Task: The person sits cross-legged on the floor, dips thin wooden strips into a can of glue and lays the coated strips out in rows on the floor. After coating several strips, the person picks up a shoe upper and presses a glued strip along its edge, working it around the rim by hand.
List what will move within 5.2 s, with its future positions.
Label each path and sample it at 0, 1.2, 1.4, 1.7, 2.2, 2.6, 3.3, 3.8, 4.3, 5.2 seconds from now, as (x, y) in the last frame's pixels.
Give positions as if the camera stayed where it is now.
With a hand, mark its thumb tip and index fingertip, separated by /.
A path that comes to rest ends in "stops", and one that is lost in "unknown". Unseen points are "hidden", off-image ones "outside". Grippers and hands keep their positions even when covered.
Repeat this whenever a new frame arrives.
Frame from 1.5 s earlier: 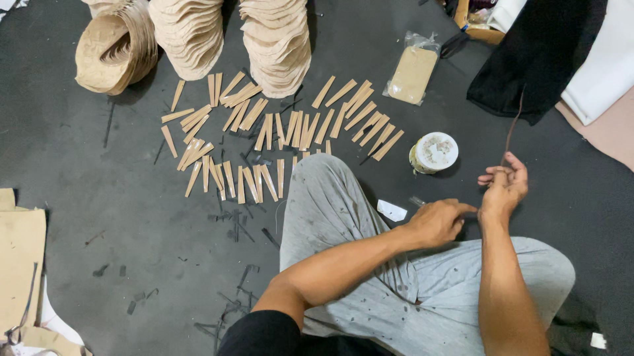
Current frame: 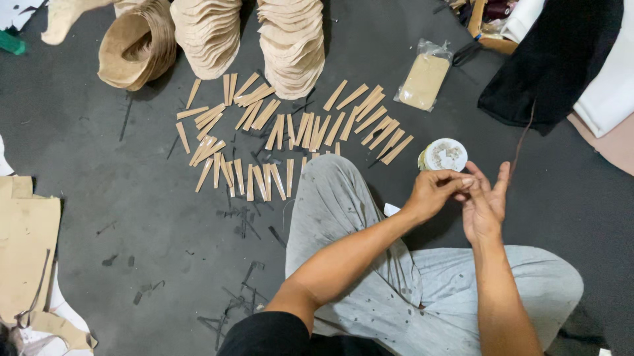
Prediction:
left hand: (471, 180)/(475, 177) (455, 187)/(455, 176) (456, 191)/(453, 173) (457, 190)/(460, 183) (453, 187)/(459, 178) (453, 184)/(458, 178) (458, 175)/(473, 176) (466, 191)/(463, 192) (443, 150)/(442, 162) (458, 192)/(458, 193)
right hand: (474, 183)/(506, 162) (487, 184)/(501, 164) (481, 181)/(489, 163) (474, 182)/(495, 160) (476, 182)/(501, 161) (463, 183)/(478, 160) (463, 180)/(468, 162) (471, 193)/(464, 159) (472, 181)/(474, 157) (457, 192)/(482, 158)

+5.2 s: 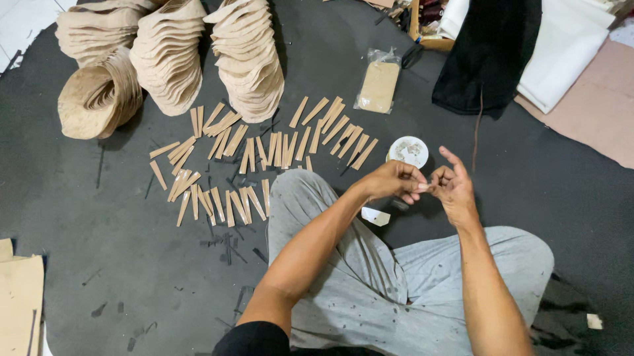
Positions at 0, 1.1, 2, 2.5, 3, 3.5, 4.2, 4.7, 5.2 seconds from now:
beige lace shoe upper: (234, 9) hidden hidden hidden hidden (267, 88) (429, 239) (470, 212) (419, 253)
left hand: (424, 185)/(424, 186) (289, 207)/(290, 194) unknown
right hand: (423, 185)/(441, 150) (385, 171)/(395, 148) (306, 163)/(311, 136) (304, 166)/(310, 137) (305, 163)/(308, 137) (349, 114)/(348, 92) (453, 169)/(465, 137) (417, 205)/(439, 181) (420, 208)/(433, 180)

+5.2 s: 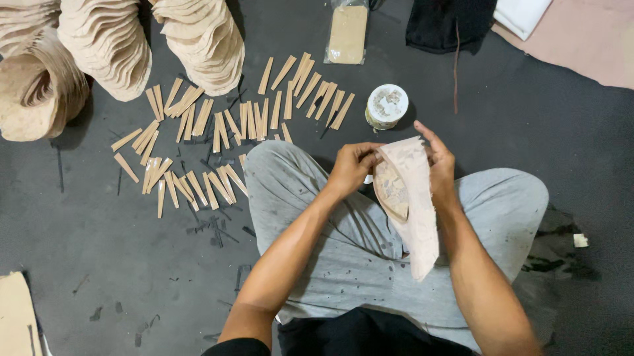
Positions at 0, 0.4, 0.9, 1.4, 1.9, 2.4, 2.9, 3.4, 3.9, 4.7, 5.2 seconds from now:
beige lace shoe upper: (409, 201) (460, 188) (278, 62) (437, 118) (407, 105) (400, 100) (406, 102) (412, 97) (370, 99) (389, 141) (435, 182)
thin tapered tan strip: (266, 76) (266, 76) (266, 76) (266, 76) (266, 76) (265, 82) (262, 54) (284, 47) (334, 83) (424, 147) (387, 155)
left hand: (378, 155)/(386, 150) (377, 142)/(381, 142) (262, 83)/(269, 75) (348, 101)/(350, 93) (338, 91)/(344, 84) (335, 92)/(341, 85) (337, 92)/(343, 86) (339, 91)/(346, 85) (330, 97)/(338, 99) (358, 140)/(355, 131) (374, 156)/(377, 144)
right hand: (405, 157)/(416, 126) (410, 155)/(416, 131) (369, 146)/(363, 134) (324, 106)/(313, 94) (279, 81)/(262, 75) (266, 79)/(251, 72) (263, 54)/(260, 43) (288, 41)/(288, 28) (396, 68)/(396, 59) (423, 154)/(425, 141) (403, 160)/(401, 148)

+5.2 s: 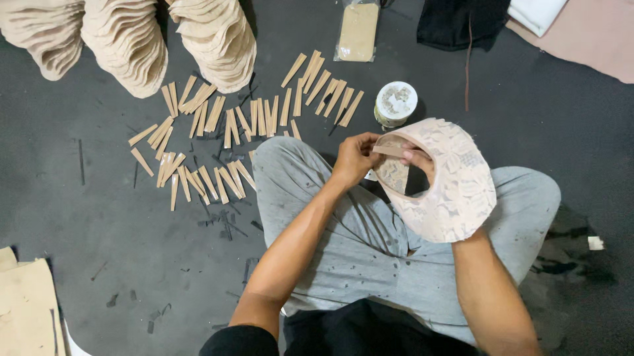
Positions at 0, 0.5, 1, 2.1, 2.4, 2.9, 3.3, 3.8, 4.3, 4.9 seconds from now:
beige lace shoe upper: (443, 180) (479, 188) (453, 184) (371, 146) stops
thin tapered tan strip: (394, 151) (406, 165) (430, 161) (434, 155) (419, 153) stops
left hand: (382, 154)/(386, 141) (398, 173)/(407, 143) (381, 155)/(406, 137) (367, 150)/(373, 137) (365, 150)/(373, 141) stops
right hand: (410, 156)/(408, 145) (419, 161)/(422, 147) (439, 166)/(438, 150) (437, 153)/(442, 128) (421, 152)/(432, 120) (418, 152)/(430, 118) stops

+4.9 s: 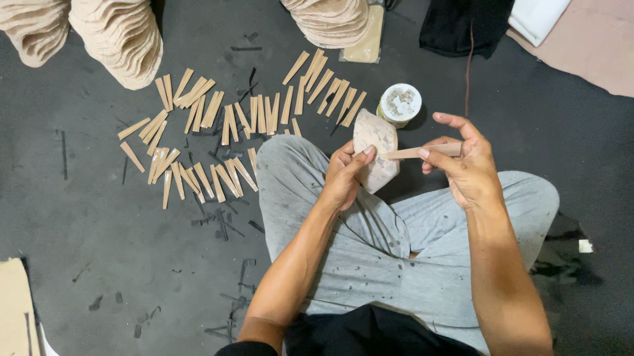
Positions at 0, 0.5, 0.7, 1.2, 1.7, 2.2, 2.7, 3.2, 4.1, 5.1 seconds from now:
beige lace shoe upper: (376, 150) (377, 153) (367, 137) (314, 85) (321, 99) (324, 92) (325, 93) (333, 89) (328, 87) (326, 88)
thin tapered tan strip: (424, 152) (431, 133) (416, 108) (355, 48) (346, 53) (351, 67) (373, 56) (398, 60) (388, 74) (380, 69)
left hand: (371, 151)/(377, 143) (362, 134)/(376, 127) (351, 116)/(366, 113) (295, 72)/(302, 59) (303, 79)/(295, 60) (321, 80)/(326, 81) (327, 84)/(314, 64) (322, 87)/(329, 75) stops
right hand: (424, 152)/(435, 119) (432, 130)/(443, 96) (422, 108)/(429, 72) (359, 47)/(360, 11) (346, 57)/(346, 20) (334, 70)/(343, 27) (358, 62)/(370, 30) (394, 62)/(390, 45) (374, 80)/(377, 61) (371, 76)/(372, 51)

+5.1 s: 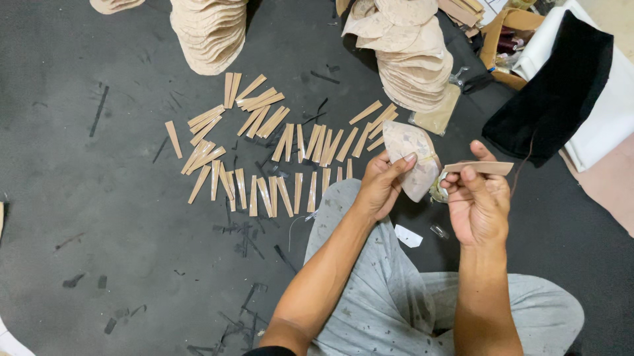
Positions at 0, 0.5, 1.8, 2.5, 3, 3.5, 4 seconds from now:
beige lace shoe upper: (413, 159) (413, 160) (419, 171) (438, 252) (441, 255) (449, 259) (446, 258)
thin tapered tan strip: (479, 168) (479, 171) (497, 173) (524, 260) (526, 266) (534, 267) (537, 274)
left hand: (411, 159)/(416, 148) (411, 159)/(416, 148) (413, 171)/(422, 160) (439, 257)/(439, 241) (444, 264)/(443, 245) stops
right hand: (471, 172)/(474, 148) (470, 173)/(473, 154) (484, 176)/(490, 157) (511, 266)/(521, 236) (512, 274)/(528, 238) (518, 272)/(534, 239) (516, 279)/(537, 243)

